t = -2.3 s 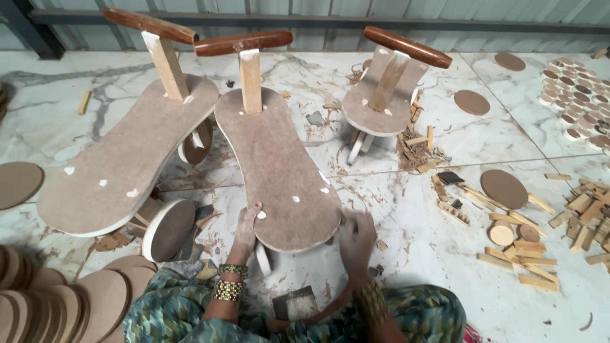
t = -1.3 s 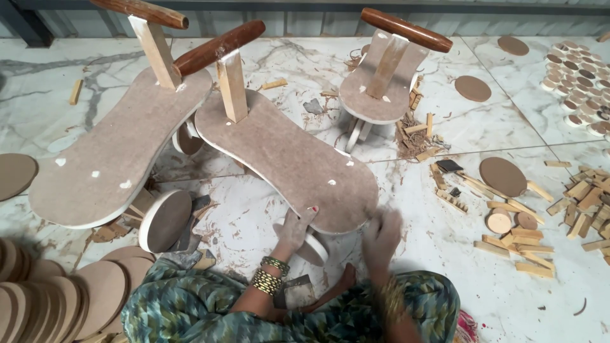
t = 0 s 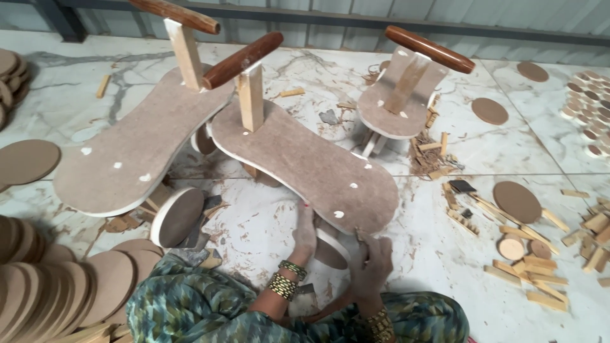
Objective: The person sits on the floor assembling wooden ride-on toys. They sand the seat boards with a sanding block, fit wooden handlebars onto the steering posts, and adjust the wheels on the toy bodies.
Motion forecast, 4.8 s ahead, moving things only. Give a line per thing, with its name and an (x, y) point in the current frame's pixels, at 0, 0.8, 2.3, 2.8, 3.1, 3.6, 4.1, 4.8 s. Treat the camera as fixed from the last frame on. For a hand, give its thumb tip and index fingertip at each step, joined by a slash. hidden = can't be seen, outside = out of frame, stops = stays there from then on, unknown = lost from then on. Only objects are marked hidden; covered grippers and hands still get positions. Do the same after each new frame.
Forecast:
wooden ride-on toy with brown handlebar: (300, 160) (309, 177) (311, 185) stops
small piece of sandpaper: (361, 238) (416, 208) (322, 224) (319, 225) (386, 201) (373, 203) (306, 239) (342, 219)
left hand: (306, 199)/(307, 188) (291, 206)/(298, 205) (307, 223)/(317, 213) (308, 220)/(318, 214) (309, 220)/(319, 215) (302, 233)/(307, 237) (260, 197)/(245, 178) (264, 194)/(246, 181)
right hand: (364, 245)/(362, 233) (422, 209)/(421, 205) (331, 227)/(326, 215) (325, 228)/(320, 220) (387, 206)/(386, 200) (380, 202)/(374, 196) (308, 237)/(302, 237) (347, 214)/(345, 220)

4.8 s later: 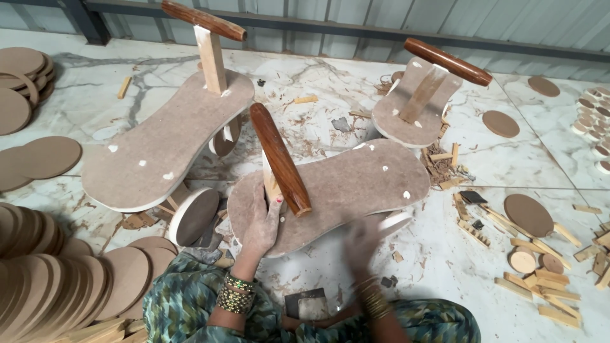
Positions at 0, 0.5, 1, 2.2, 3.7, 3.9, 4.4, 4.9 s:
wooden ride-on toy with brown handlebar: (328, 191) (329, 190) (328, 190) (329, 189) (328, 190) (327, 189) (324, 193) (301, 189)
small piece of sandpaper: (355, 226) hidden hidden hidden (360, 221) (394, 211) (360, 227) (349, 192)
left hand: (278, 198)/(260, 185) (281, 200)/(263, 185) (283, 199)/(266, 185) (281, 197)/(266, 183) (275, 198)/(266, 186) (276, 197)/(265, 183) (274, 205)/(260, 192) (287, 235)/(259, 217)
right hand: (359, 221)/(357, 227) (311, 230)/(312, 227) (331, 212)/(334, 208) (303, 219)/(324, 207) (368, 223)/(366, 226) (395, 214)/(394, 212) (356, 232)/(355, 227) (349, 190)/(345, 184)

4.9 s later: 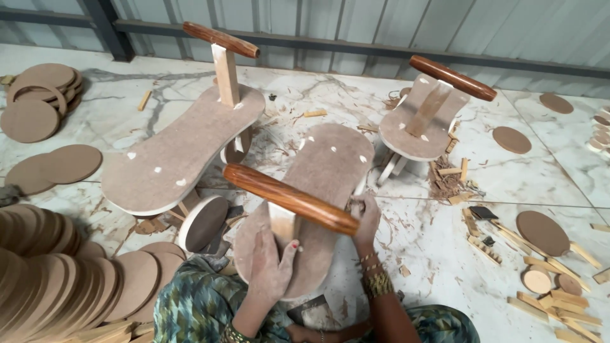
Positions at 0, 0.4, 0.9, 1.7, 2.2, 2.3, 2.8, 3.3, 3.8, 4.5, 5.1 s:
small piece of sandpaper: (357, 203) (357, 259) (354, 238) (327, 274) hidden hidden hidden hidden hidden hidden (325, 224)
left hand: (295, 244)/(268, 225) (304, 242)/(294, 224) (308, 238)/(297, 221) (314, 237)/(301, 220) (315, 237)/(306, 221) (320, 241)/(308, 225) (316, 236)/(306, 220) (313, 233)/(304, 217) (313, 233)/(304, 217) (327, 240)/(311, 224) (322, 204)/(332, 201)
right hand: (358, 201)/(354, 195) (355, 251)/(354, 250) (355, 233)/(349, 228) (337, 270)/(332, 258) (329, 236)/(329, 222) (334, 246)/(332, 235) (338, 230)/(336, 218) (339, 219)/(343, 210) (337, 209)/(339, 204) (339, 232)/(341, 221) (324, 229)/(320, 224)

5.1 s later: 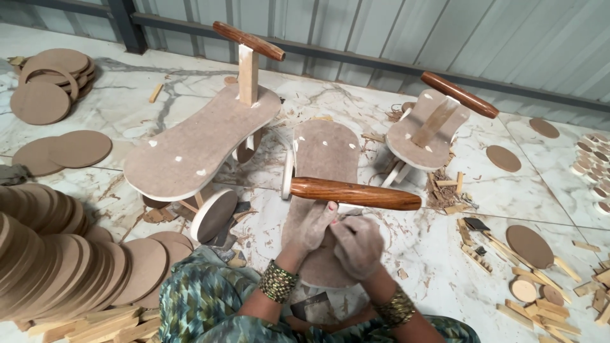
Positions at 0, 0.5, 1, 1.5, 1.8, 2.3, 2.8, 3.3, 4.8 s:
wooden ride-on toy with brown handlebar: (324, 193) (327, 195) (325, 194) (329, 198) (330, 197) (333, 196) (337, 196) (338, 196) (342, 199)
small piece of sandpaper: (336, 221) (353, 215) (371, 211) (335, 191) (431, 200) (409, 199) (422, 194) (420, 205) (380, 212)
left hand: (330, 204)/(337, 202) (323, 205)/(341, 196) (320, 201)/(335, 191) (327, 175)/(330, 181) (319, 170)/(330, 180) (345, 164)/(343, 178) (336, 162)/(351, 168) (327, 168)/(332, 194) (304, 152)/(298, 156)
right hand: (335, 226)/(333, 220) (343, 213)/(349, 215) (368, 216)/(362, 207) (347, 198)/(341, 187) (434, 200)/(431, 194) (412, 189)/(410, 181) (426, 193)/(425, 185) (424, 199)/(420, 193) (391, 213)/(383, 204)

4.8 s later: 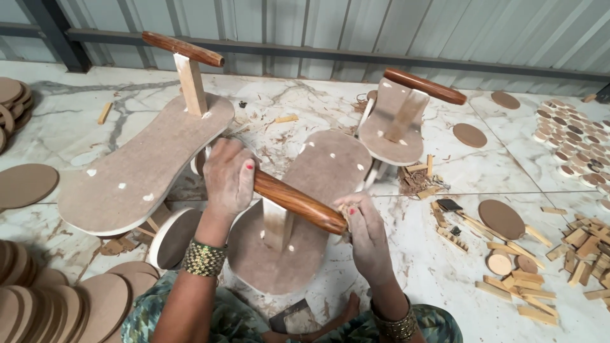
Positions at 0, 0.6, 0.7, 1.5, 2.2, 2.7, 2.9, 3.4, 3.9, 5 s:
wooden ride-on toy with brown handlebar: (303, 202) (300, 206) (299, 205) (291, 208) (293, 207) (292, 208) (292, 210) (292, 209) (292, 208) (318, 212)
small piece of sandpaper: (345, 210) (348, 197) (349, 195) hidden hidden hidden (322, 204) (292, 228) hidden (424, 243)
left hand: (254, 159)/(253, 162) (290, 239)/(257, 213) (285, 238)/(258, 215) (255, 236)/(245, 213) (258, 239)/(248, 215) (255, 237)/(246, 213) (253, 238)/(245, 217) (253, 236)/(245, 214) (253, 236)/(244, 215) (272, 187)/(251, 176)
right hand: (356, 209)/(347, 201) (327, 228)/(332, 219) (343, 199)/(341, 194) (319, 169)/(316, 163) (270, 194)/(267, 192) (311, 210)/(309, 203) (323, 229)/(322, 218) (301, 238)/(296, 235) (325, 209)/(331, 201) (427, 240)/(429, 243)

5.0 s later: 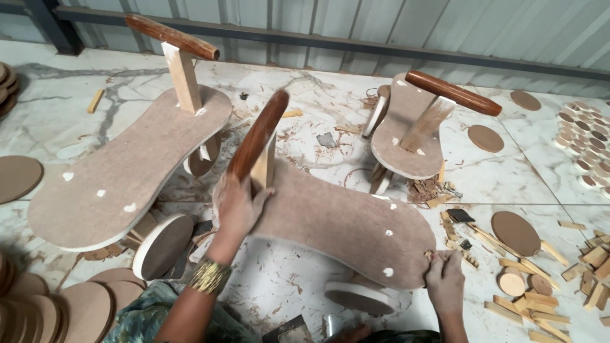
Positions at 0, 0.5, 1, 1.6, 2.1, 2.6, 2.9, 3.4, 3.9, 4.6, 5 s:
wooden ride-on toy with brown handlebar: (319, 219) (290, 200) (283, 197) (284, 197) (284, 201) (285, 202) (285, 198) (284, 190) (279, 175) (281, 183) (279, 184)
small piece of sandpaper: (432, 256) (344, 295) (321, 288) (319, 188) (319, 205) (329, 247) (320, 188) (316, 217) (311, 223) (321, 245) (302, 231)
left hand: (271, 190)/(249, 178) (297, 240)/(263, 226) (256, 223)/(251, 202) (254, 217)/(238, 204) (253, 222)/(238, 209) (254, 224)/(237, 211) (254, 219)/(240, 208) (254, 208)/(241, 197) (249, 177)/(239, 166) (249, 198)/(240, 183) (297, 235)/(287, 201)
right hand: (435, 254)/(437, 257) (349, 294)/(346, 294) (320, 286)/(318, 289) (320, 184)/(322, 183) (322, 204)/(325, 209) (330, 244)/(340, 255) (319, 187)/(317, 188) (315, 213)/(326, 221) (309, 221)/(309, 221) (320, 242)/(327, 249) (303, 225)/(305, 221)

